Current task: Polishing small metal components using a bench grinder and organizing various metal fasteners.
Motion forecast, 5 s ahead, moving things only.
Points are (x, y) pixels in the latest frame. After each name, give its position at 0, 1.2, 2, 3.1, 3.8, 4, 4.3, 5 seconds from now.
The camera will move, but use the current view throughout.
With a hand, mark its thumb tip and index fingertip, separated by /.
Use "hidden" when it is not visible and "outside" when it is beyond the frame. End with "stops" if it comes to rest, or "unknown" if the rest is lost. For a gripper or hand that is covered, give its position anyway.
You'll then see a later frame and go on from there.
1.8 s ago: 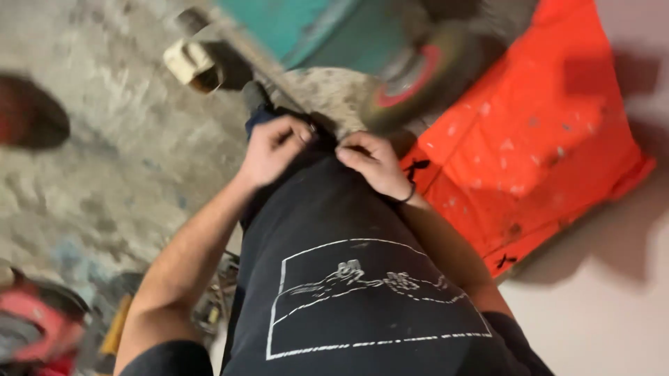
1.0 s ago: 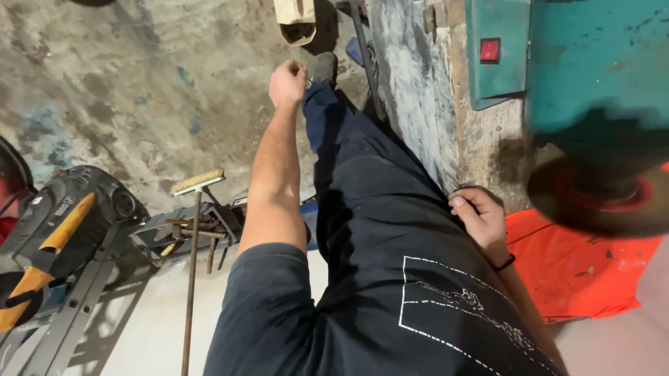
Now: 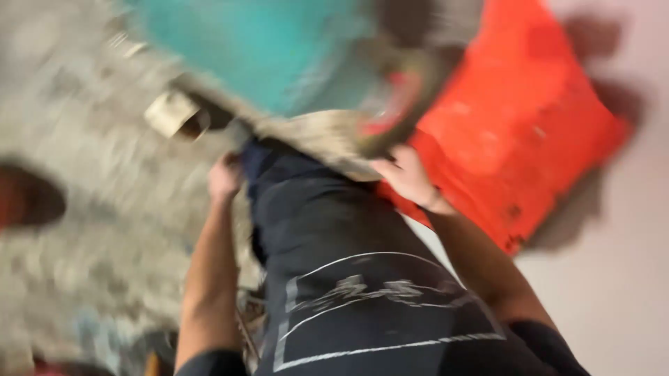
small metal bolt: hidden (433, 205) (354, 181) (343, 156) (347, 176) (346, 179) (345, 176) (343, 166)
left hand: (239, 162)/(237, 157) (412, 223)/(415, 202) (354, 188)/(350, 183) (344, 161)/(337, 160) (343, 182)/(344, 170) (340, 186)/(345, 175) (341, 182)/(346, 172) (338, 169)/(335, 164)
right hand: (375, 160)/(374, 156) (437, 205)/(451, 197) (358, 186)/(357, 178) (350, 158)/(345, 160) (346, 178)/(347, 174) (344, 182)/(350, 175) (347, 182)/(349, 178) (348, 170)/(340, 167)

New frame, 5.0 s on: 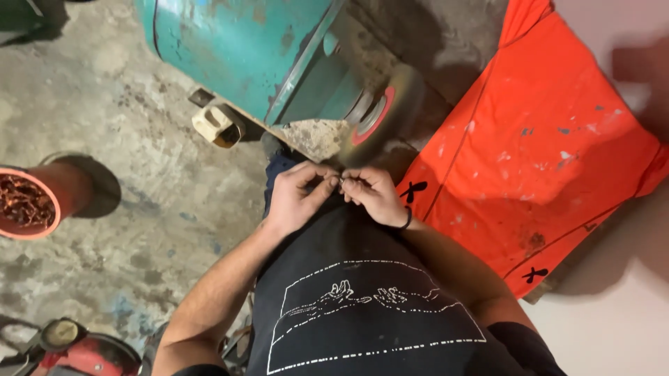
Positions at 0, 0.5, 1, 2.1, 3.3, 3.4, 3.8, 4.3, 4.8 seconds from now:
left hand: (333, 181)/(331, 176) (337, 171)/(337, 171) (338, 167)/(339, 171) (340, 172)/(340, 175) (340, 167)/(337, 167) (340, 166)/(338, 167) (340, 174)/(341, 176) (337, 180)/(337, 181) (338, 170)/(337, 170)
right hand: (348, 183)/(341, 180) (355, 174)/(348, 177) (358, 171)/(351, 174) (359, 166)/(355, 179) (362, 164)/(356, 174) (361, 163)/(355, 174) (360, 172)/(354, 180) (350, 183)/(350, 177) (356, 168)/(351, 174)

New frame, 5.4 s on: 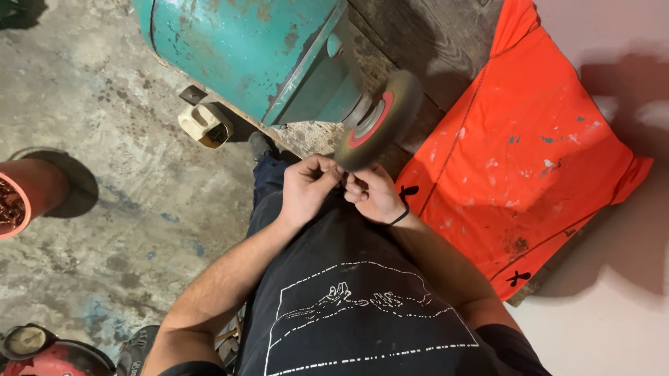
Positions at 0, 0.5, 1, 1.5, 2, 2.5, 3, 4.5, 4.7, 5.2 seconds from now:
small metal bolt: (344, 172) (344, 172) (345, 171) (349, 173) (345, 173) (343, 167) (343, 170) (186, 159) hidden hidden
left hand: (338, 167)/(339, 171) (338, 167)/(339, 171) (337, 169)/(338, 172) (341, 170)/(342, 174) (338, 178)/(342, 175) (336, 167)/(339, 166) (338, 169)/(341, 163) (183, 164)/(181, 163) (184, 171)/(183, 172) (231, 135)/(223, 150)
right hand: (356, 167)/(355, 177) (356, 167)/(354, 174) (354, 165)/(347, 175) (359, 164)/(353, 175) (350, 180)/(346, 176) (351, 167)/(347, 171) (355, 166)/(353, 170) (283, 209)/(282, 203) (291, 205)/(290, 200) (277, 207)/(278, 201)

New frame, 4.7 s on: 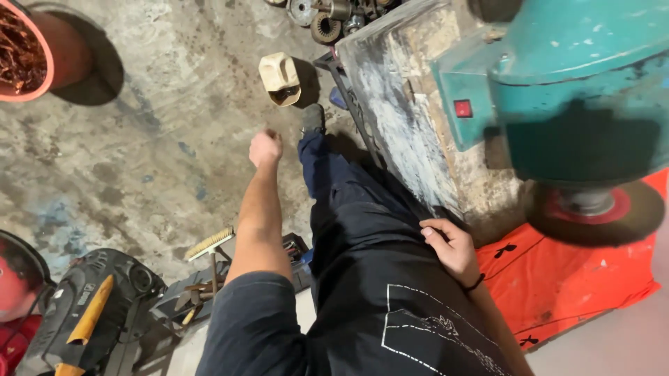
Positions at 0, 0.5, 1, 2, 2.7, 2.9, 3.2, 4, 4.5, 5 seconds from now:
small metal bolt: hidden hidden hidden hidden hidden (301, 317) hidden hidden (310, 224) hidden
blue plastic tub: (306, 259) (306, 259) (306, 259) (306, 259) (306, 259) (306, 259) (306, 259) (324, 268) (296, 224) (272, 204)
left hand: (281, 134)/(275, 133) (414, 148)/(391, 156) (472, 148)/(460, 125) outside/(304, 375) (307, 350)/(307, 338) (300, 328)/(299, 316) (272, 299)/(271, 289) (292, 275)/(290, 270) (310, 229)/(313, 223) (265, 198)/(273, 185)
right hand: (426, 232)/(421, 224) (417, 230)/(414, 223) (429, 280)/(429, 270) (245, 343)/(251, 336) (276, 332)/(274, 324) (293, 323)/(289, 315) (323, 319)/(323, 311) (323, 278)/(315, 278) (280, 256)/(284, 263) (291, 239)/(306, 237)

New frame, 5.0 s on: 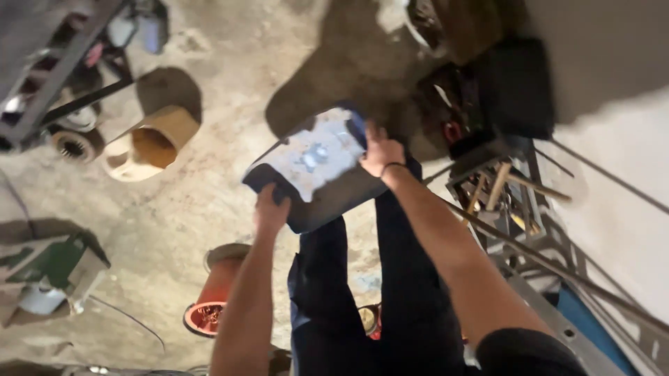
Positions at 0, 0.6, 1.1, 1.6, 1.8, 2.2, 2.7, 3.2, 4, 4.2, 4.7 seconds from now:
small metal bolt: hidden hidden hidden hidden hidden hidden hidden hidden hidden (215, 346) (298, 352)
blue plastic tub: (317, 167) (318, 213) (469, 219) hidden hidden hidden hidden hidden hidden hidden hidden
left hand: (286, 199)/(270, 183) (271, 247)/(255, 230) outside/(162, 299) unknown
right hand: (365, 155)/(371, 120) (395, 175)/(396, 129) outside unknown

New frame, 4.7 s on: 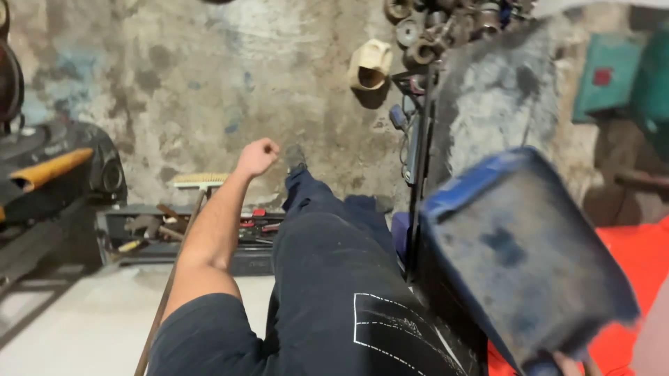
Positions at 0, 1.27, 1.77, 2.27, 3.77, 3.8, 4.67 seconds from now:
blue plastic tub: (526, 263) (191, 92) (152, 72) (152, 72) (152, 72) (152, 72) hidden
brown compartment tray: (326, 258) (326, 258) (326, 258) hidden (308, 249) (308, 249) (347, 243)
right hand: (559, 352)/(576, 347) (195, 57)/(180, 44) (219, 158)/(227, 159) (273, 176)/(270, 176) (293, 247)/(287, 245) (294, 248)/(288, 246) (318, 265)/(319, 264)

